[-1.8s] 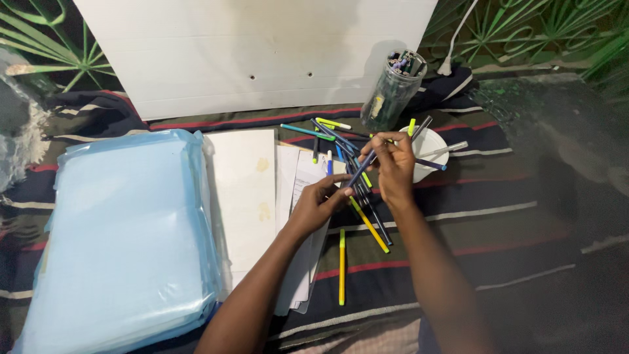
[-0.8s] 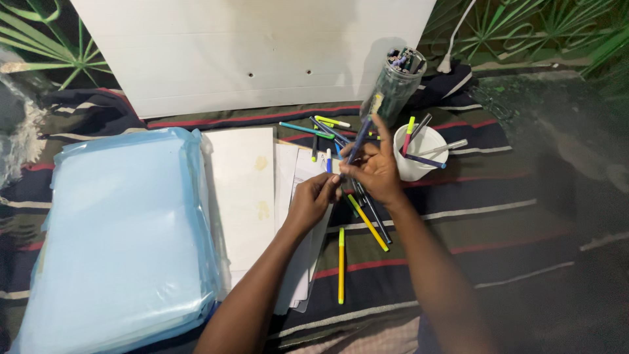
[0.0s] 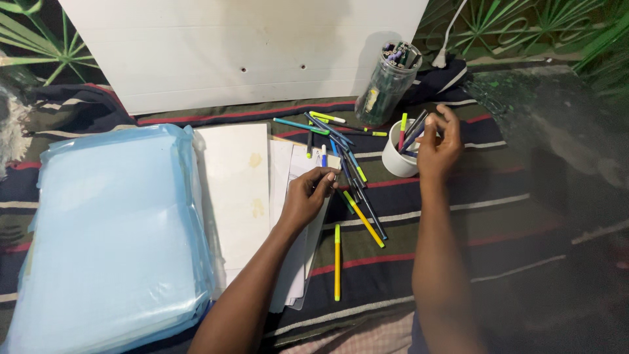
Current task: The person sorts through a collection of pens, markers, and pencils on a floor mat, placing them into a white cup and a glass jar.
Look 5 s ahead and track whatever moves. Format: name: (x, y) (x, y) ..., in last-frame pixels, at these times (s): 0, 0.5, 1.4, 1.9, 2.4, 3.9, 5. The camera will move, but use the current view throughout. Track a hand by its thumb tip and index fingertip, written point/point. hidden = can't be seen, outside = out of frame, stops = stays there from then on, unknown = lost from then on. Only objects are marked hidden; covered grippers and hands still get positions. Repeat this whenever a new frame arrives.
dark blue pen with blue cap: (413, 135) (400, 124) stops
light blue pen with neon yellow cap: (355, 167) (357, 166) (360, 164) (350, 153) (347, 153) (354, 148) (426, 132)
left hand: (332, 175)/(338, 173) (332, 174)/(338, 172) (326, 174)/(329, 162) (334, 177)/(339, 170) (331, 173)/(340, 177) stops
right hand: (428, 119)/(437, 106) (356, 159)/(353, 150) (351, 165)/(352, 160) (343, 157)/(344, 150) (339, 158)/(339, 145) (341, 159)/(373, 110) (439, 118)/(447, 101)

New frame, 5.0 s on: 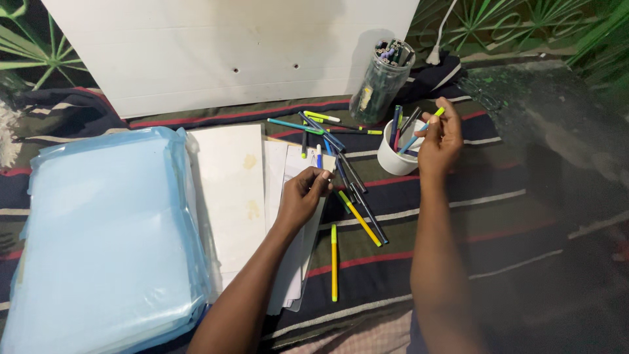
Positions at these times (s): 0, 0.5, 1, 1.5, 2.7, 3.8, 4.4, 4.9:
light blue pen with neon yellow cap: (421, 132) (396, 133) stops
gray-black pen: (354, 174) (354, 174) (368, 154) (365, 149) (357, 155) (331, 153) (307, 157) (298, 158)
left hand: (327, 174)/(332, 179) (319, 167)/(329, 173) (292, 158)/(310, 151) (331, 179)/(336, 172) (336, 186)/(339, 184) (319, 168)/(309, 147) (276, 151)/(274, 154) (302, 159)/(295, 155)
right hand: (434, 117)/(442, 100) (360, 148)/(361, 142) (364, 162)/(361, 153) (371, 140)/(384, 114) (369, 135)/(378, 121) (336, 159)/(331, 140) (340, 160)/(329, 158) (333, 169)/(328, 169)

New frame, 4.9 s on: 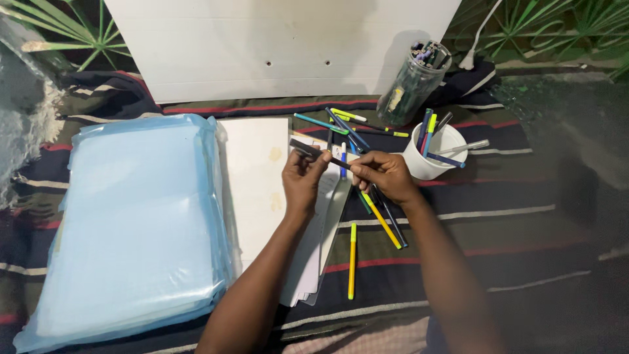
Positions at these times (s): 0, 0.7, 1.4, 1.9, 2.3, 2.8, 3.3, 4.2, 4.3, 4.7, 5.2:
gray-black pen: (322, 154) (378, 150) (452, 122) (451, 133) stops
navy blue pen: (368, 180) (368, 180) (368, 180) (372, 164) (376, 166) (378, 152) (372, 154) (376, 156) (379, 153) (385, 147) (445, 131)
left hand: (326, 156)/(320, 152) (352, 173)/(354, 168) (345, 167)/(349, 165) (347, 168)/(351, 165) (343, 168)/(327, 141) (356, 180)/(356, 172) (354, 177)/(355, 172) (352, 173)/(360, 169) (354, 178)/(358, 169) (356, 181)/(353, 171) (349, 176)/(351, 171)
right hand: (356, 168)/(351, 167) (380, 147)/(376, 144) (419, 129)/(425, 118) (370, 175)/(372, 157) (379, 164)/(373, 157) (383, 148)/(395, 119) (366, 155)/(381, 126) (398, 132)/(388, 126) (394, 134)/(392, 120) (380, 144)/(409, 109) (484, 120)/(490, 101)

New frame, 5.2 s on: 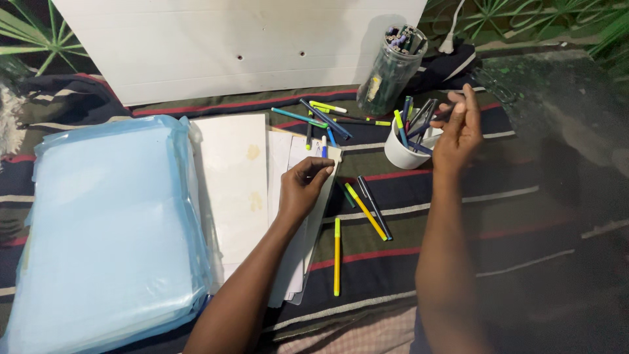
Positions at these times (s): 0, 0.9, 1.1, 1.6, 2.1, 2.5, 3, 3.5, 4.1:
dark pen with silver clip: (375, 207) (369, 178) (365, 160) (353, 142) (358, 151) (362, 139) (319, 142) (326, 141) (444, 114)
left hand: (329, 169)/(331, 164) (334, 170)/(335, 157) (347, 188)/(351, 177) (341, 180)/(335, 174) (342, 181)/(330, 176) (336, 173)/(336, 166) (325, 160)/(318, 140) (321, 159)/(326, 149) (330, 165)/(336, 159)
right hand: (460, 105)/(465, 85) (359, 158)/(358, 148) (379, 127)/(378, 121) (342, 160)/(354, 114) (380, 126)/(380, 114) (363, 137)/(387, 101) (333, 163)/(321, 160) (342, 158)/(337, 144) (466, 106)/(476, 97)

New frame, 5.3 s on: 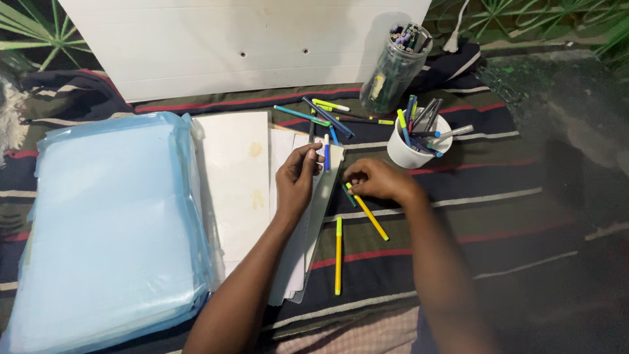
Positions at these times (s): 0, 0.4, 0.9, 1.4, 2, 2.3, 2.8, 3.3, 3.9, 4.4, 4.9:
yellow pen with neon cap: (368, 211) (368, 180) (359, 148) (359, 154) (361, 146) (448, 118) (448, 123) stops
dark green pencil: (349, 195) (349, 195) (349, 195) (349, 195) (349, 195) (349, 195) (349, 195) (349, 195) (363, 157) (371, 147) (366, 147)
left hand: (313, 154)/(320, 146) (330, 162)/(335, 150) (349, 186)/(349, 175) (347, 180)/(340, 173) (342, 174)/(339, 167) (336, 170)/(340, 164) (487, 338)/(515, 338) outside (395, 256)/(400, 242) (324, 168)/(312, 141) (336, 181)/(339, 172)
right hand: (352, 193)/(346, 180) (358, 159)/(357, 146) (369, 136)/(377, 118) (383, 123)/(380, 113) (373, 131)/(379, 109) (477, 127)/(494, 110) (360, 145)/(354, 135) (349, 158)/(347, 152) (362, 161)/(364, 151) (411, 123)/(410, 116) (381, 125)/(413, 94)

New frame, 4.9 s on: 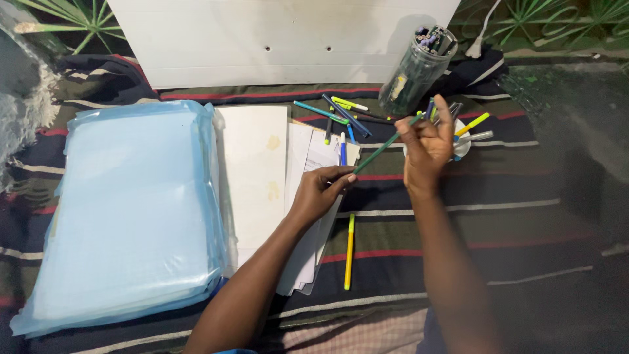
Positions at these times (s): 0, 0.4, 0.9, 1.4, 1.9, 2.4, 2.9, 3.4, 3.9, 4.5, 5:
dark green pencil: (386, 146) (377, 133) (380, 147) (382, 141) (318, 151) (309, 148) (376, 144) (370, 128) (465, 99) (461, 33) hidden
left hand: (353, 178)/(356, 170) (346, 173)/(342, 165) (349, 177)/(342, 171) (349, 176)/(346, 170) (329, 157)/(334, 142) (300, 144)/(301, 139) (338, 166)/(340, 163) (344, 169)/(342, 162) (338, 167)/(337, 154) (341, 169)/(339, 155) (335, 161)/(334, 151)
right hand: (402, 126)/(436, 96) (345, 164)/(372, 111) (421, 121)/(419, 116) (389, 129)/(405, 105) (343, 165)/(331, 166) (362, 152)/(356, 149) (410, 123)/(419, 115) (349, 148)/(385, 105) (511, 98)/(550, 77) (484, 19)/(490, 4) (405, 83)/(407, 75)

